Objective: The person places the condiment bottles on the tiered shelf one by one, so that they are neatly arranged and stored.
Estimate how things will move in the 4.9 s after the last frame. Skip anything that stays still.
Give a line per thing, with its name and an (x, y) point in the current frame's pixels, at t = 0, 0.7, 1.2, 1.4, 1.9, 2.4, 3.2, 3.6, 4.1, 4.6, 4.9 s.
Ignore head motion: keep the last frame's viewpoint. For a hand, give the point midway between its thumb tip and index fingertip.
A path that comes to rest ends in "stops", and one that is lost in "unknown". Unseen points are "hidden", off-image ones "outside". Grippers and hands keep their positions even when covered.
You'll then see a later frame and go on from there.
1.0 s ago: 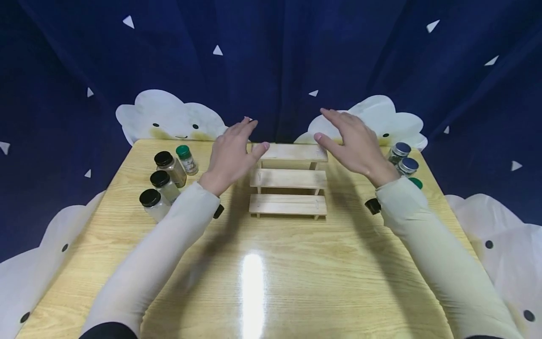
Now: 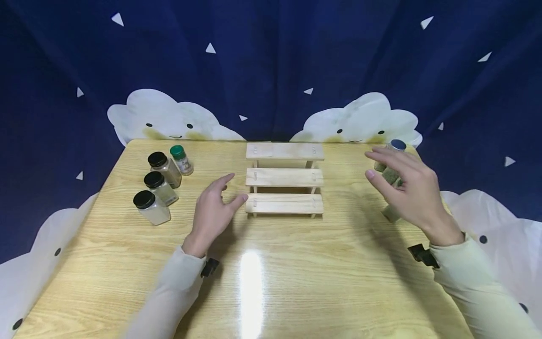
square glass spice jar with black lid: (392, 213) (392, 213) (392, 213) (392, 213) (392, 213) (400, 206) (398, 207) (397, 202) (387, 191) (382, 183) (376, 178)
left hand: (243, 184) (252, 198) stops
right hand: (369, 164) (420, 172) (425, 187) (420, 192) (413, 202) (411, 203) (412, 204) (409, 198) (399, 186) (394, 178) (388, 172)

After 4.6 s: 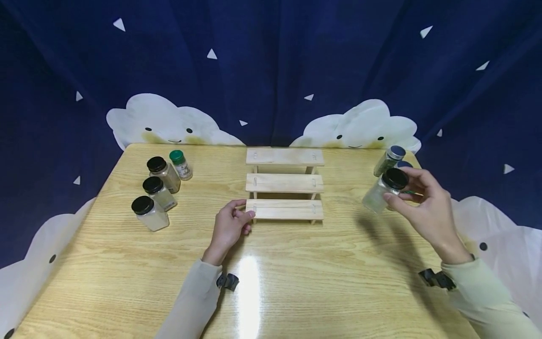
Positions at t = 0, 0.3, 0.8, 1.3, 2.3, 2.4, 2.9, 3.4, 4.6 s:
square glass spice jar with black lid: (385, 190) (380, 185) (371, 176) (361, 167) (331, 150) (328, 149) (314, 144) (300, 141) (276, 136)
right hand: (394, 184) (388, 178) (379, 167) (368, 159) (338, 142) (336, 141) (321, 136) (306, 133) (281, 127)

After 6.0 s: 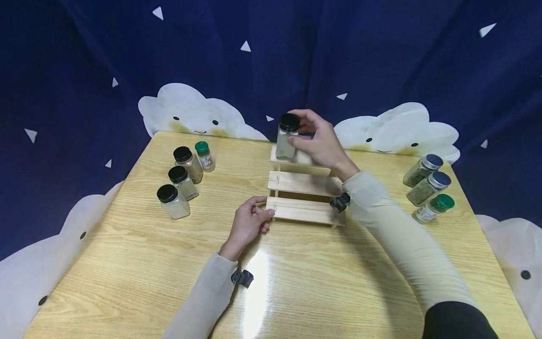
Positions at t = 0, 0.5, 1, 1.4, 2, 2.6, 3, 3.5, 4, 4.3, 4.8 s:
right hand: (291, 128) (290, 129) (289, 129) (292, 130) (309, 132) (343, 136) (371, 140) (405, 145) (440, 152) (449, 166) (450, 182)

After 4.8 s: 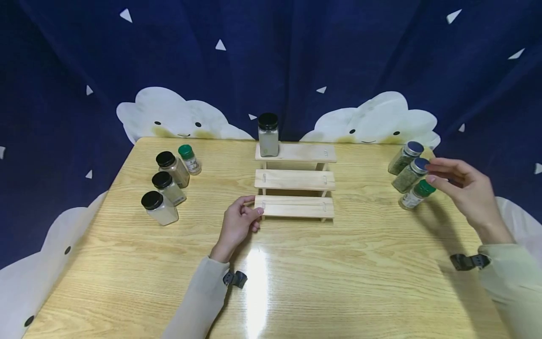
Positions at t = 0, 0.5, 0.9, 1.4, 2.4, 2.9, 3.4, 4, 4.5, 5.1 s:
round spice bottle with green cap: (417, 195) (417, 195) (417, 195) (417, 195) (417, 192) (414, 181) (403, 170) (382, 156) (373, 152) (352, 147)
right hand: (431, 169) (433, 177) (429, 186) (422, 194) (424, 194) (420, 181) (410, 167) (389, 155) (382, 151) (362, 145)

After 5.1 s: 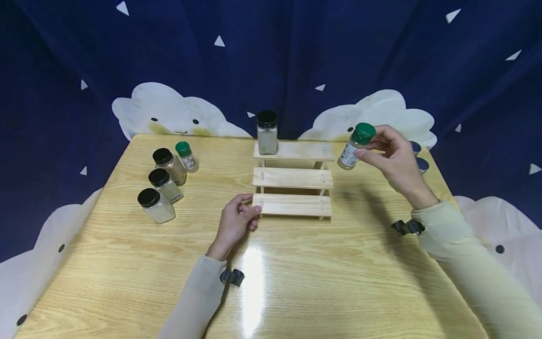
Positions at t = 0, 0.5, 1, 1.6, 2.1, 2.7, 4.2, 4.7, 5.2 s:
round spice bottle with green cap: (356, 146) (335, 142) (318, 139) (303, 134) (296, 134) stops
right hand: (360, 144) (339, 140) (323, 137) (306, 130) (300, 131) (298, 133) (331, 126) (357, 124) (392, 128)

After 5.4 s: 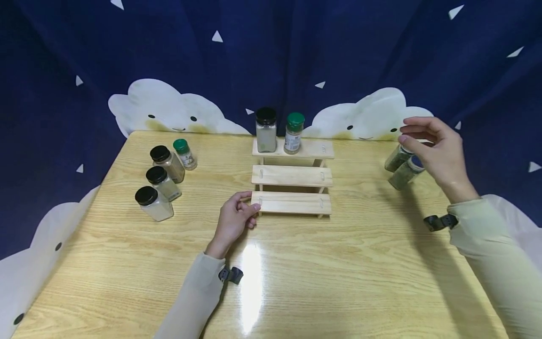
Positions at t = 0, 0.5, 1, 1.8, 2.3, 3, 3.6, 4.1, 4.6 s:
right hand: (403, 129) (423, 136) (431, 147) (427, 162) (418, 164) (416, 169) (419, 171) (418, 168) (408, 161)

